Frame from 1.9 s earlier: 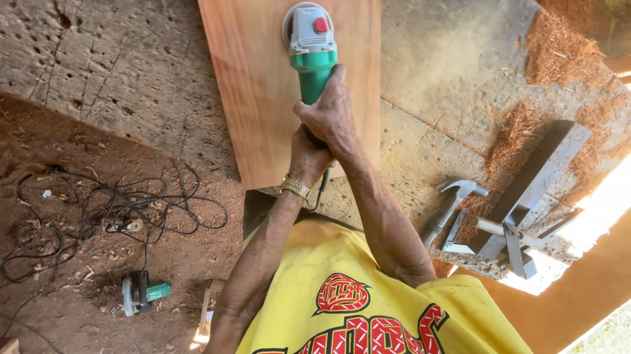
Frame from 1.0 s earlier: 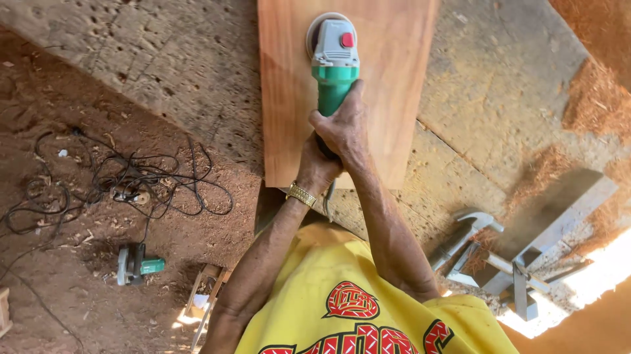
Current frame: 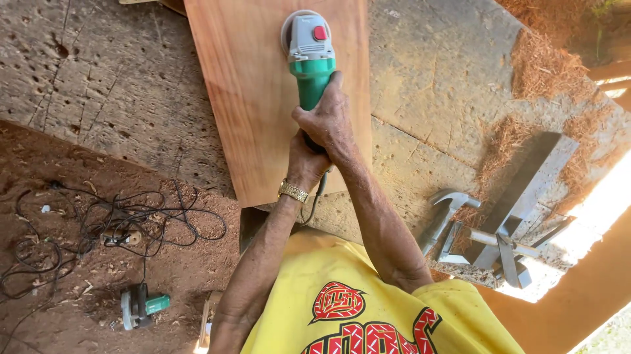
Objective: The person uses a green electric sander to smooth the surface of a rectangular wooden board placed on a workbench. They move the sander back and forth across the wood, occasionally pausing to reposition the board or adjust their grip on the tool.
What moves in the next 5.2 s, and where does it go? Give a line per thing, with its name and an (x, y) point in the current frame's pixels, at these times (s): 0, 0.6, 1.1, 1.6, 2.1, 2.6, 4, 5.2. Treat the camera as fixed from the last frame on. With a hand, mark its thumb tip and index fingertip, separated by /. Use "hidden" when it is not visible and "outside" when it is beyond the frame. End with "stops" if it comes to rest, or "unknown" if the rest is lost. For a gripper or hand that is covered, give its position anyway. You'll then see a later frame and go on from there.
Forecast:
green electric sander: (313, 70) (334, 80) (194, 64) (297, 32) (348, 21) (220, 54) (329, 64) (322, 68)
left hand: (346, 145)/(328, 124) (357, 152)/(339, 129) (259, 129)/(244, 115) (338, 114)/(323, 99) (380, 109)/(356, 94) (287, 121)/(270, 109) (367, 138)/(346, 119) (333, 123)/(339, 113)
right hand: (299, 109)/(326, 84) (313, 112)/(341, 91) (194, 107)/(210, 73) (286, 78)/(311, 48) (329, 66)/(359, 36) (223, 96)/(238, 62) (318, 102)/(344, 73) (309, 106)/(333, 72)

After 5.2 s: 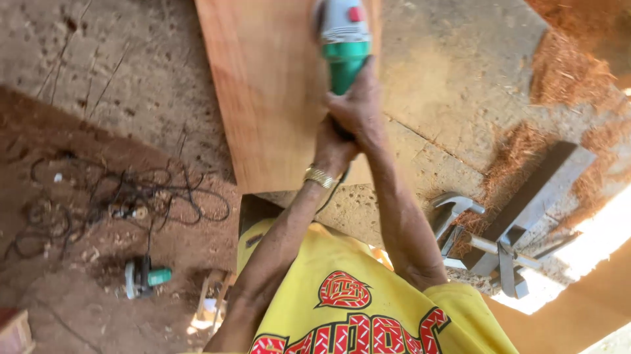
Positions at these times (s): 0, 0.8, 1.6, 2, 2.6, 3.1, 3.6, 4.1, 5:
green electric sander: (346, 53) (244, 74) (313, 75) (413, 88) (274, 94) (301, 92) (366, 88) (347, 102) (477, 320)
rectangular wooden board: (291, 79) (291, 79) (291, 79) (291, 79) (291, 79) (291, 79) (291, 79) (291, 79) (402, 62)
left hand: (352, 112)/(358, 102) (296, 135)/(282, 121) (349, 141)/(332, 124) (416, 158)/(395, 140) (320, 153)/(305, 136) (339, 153)/(325, 138) (383, 151)/(362, 135) (373, 177)/(357, 163) (370, 32)/outside
right hand: (329, 91)/(358, 58) (242, 109)/(258, 80) (303, 110)/(326, 82) (385, 117)/(418, 92) (268, 127)/(286, 99) (295, 124)/(315, 98) (346, 114)/(369, 90) (325, 142)/(342, 119) (452, 309)/(474, 316)

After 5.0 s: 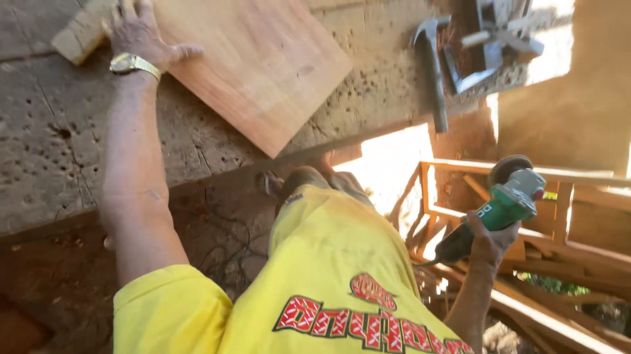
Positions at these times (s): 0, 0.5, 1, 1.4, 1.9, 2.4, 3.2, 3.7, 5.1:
green electric sander: (504, 206) (455, 163) (369, 160) (335, 169) (225, 212) (222, 211) (288, 189) (335, 178) (270, 176)
rectangular wooden board: (246, 54) (240, 100) (232, 111) (242, 121) (220, 174) stops
left hand: (200, 59)/outside (237, 146)/(170, 150) (279, 172)/(267, 124) (284, 202)/(267, 159) (267, 254)/(245, 236) (272, 254)/(256, 236) (325, 239)/(305, 222) (360, 234)/(336, 215) (303, 230)/(278, 210)
right hand: (470, 213)/(502, 202) (425, 178)/(454, 158) (352, 188)/(369, 157) (317, 196)/(334, 166) (217, 243)/(234, 216) (216, 238)/(231, 214) (280, 214)/(297, 195) (321, 202)/(341, 185) (259, 204)/(277, 179)

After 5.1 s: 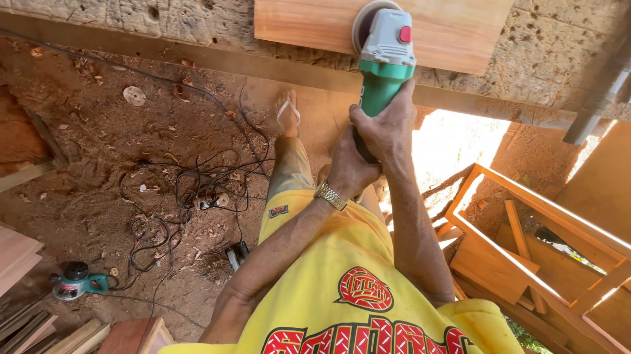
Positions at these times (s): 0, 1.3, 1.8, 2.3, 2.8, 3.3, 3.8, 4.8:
green electric sander: (385, 73) (350, 69) (394, 78) (462, 89) (453, 92) (364, 79) (298, 83) (329, 93)
left hand: (394, 160)/(370, 124) (384, 151)/(363, 123) (418, 162)/(396, 127) (458, 174)/(430, 143) (444, 178)/(415, 148) (383, 159)/(356, 123) (335, 155)/(322, 133) (354, 155)/(338, 131)
right hand: (357, 106)/(392, 81) (333, 106)/(363, 81) (374, 112)/(405, 90) (428, 117)/(467, 95) (417, 117)/(458, 92) (340, 112)/(374, 90) (287, 123)/(312, 93) (300, 125)/(338, 95)

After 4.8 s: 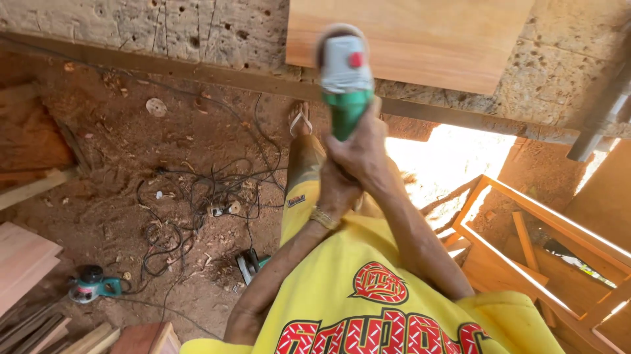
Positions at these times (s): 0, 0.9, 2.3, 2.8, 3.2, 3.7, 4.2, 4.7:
green electric sander: (348, 100) (392, 74) (396, 66) (319, 58) (350, 44) (388, 57) (473, 68) (431, 73)
left hand: (371, 162)/(355, 138) (421, 150)/(404, 125) (414, 146)/(382, 112) (365, 132)/(342, 107) (382, 130)/(361, 107) (413, 137)/(388, 109) (475, 145)/(448, 126) (440, 153)/(414, 119)
right hand: (319, 131)/(357, 102) (376, 108)/(408, 87) (374, 102)/(406, 82) (313, 98)/(340, 70) (339, 88)/(367, 62) (379, 99)/(408, 73) (445, 103)/(483, 79) (405, 105)/(437, 89)

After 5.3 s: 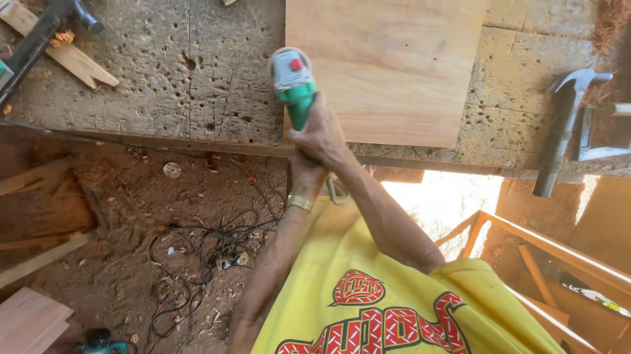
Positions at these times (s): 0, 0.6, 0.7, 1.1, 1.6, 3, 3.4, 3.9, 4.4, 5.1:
green electric sander: (297, 95) (302, 78) (317, 82) (368, 79) (442, 75) (284, 78) (317, 69) (373, 72) (435, 75) (398, 80)
left hand: (340, 148)/(321, 138) (343, 144)/(328, 132) (356, 146)/(341, 135) (397, 147)/(377, 129) (457, 145)/(433, 133) (336, 139)/(310, 123) (359, 134)/(337, 115) (406, 142)/(388, 130) (457, 147)/(430, 133) (419, 152)/(395, 133)
right hand: (294, 129)/(313, 102) (300, 116)/(322, 91) (315, 119)/(337, 93) (362, 115)/(387, 92) (424, 109)/(454, 85) (286, 112)/(304, 85) (313, 105)/(335, 77) (363, 109)/(387, 85) (417, 112)/(447, 87) (382, 112)/(410, 93)

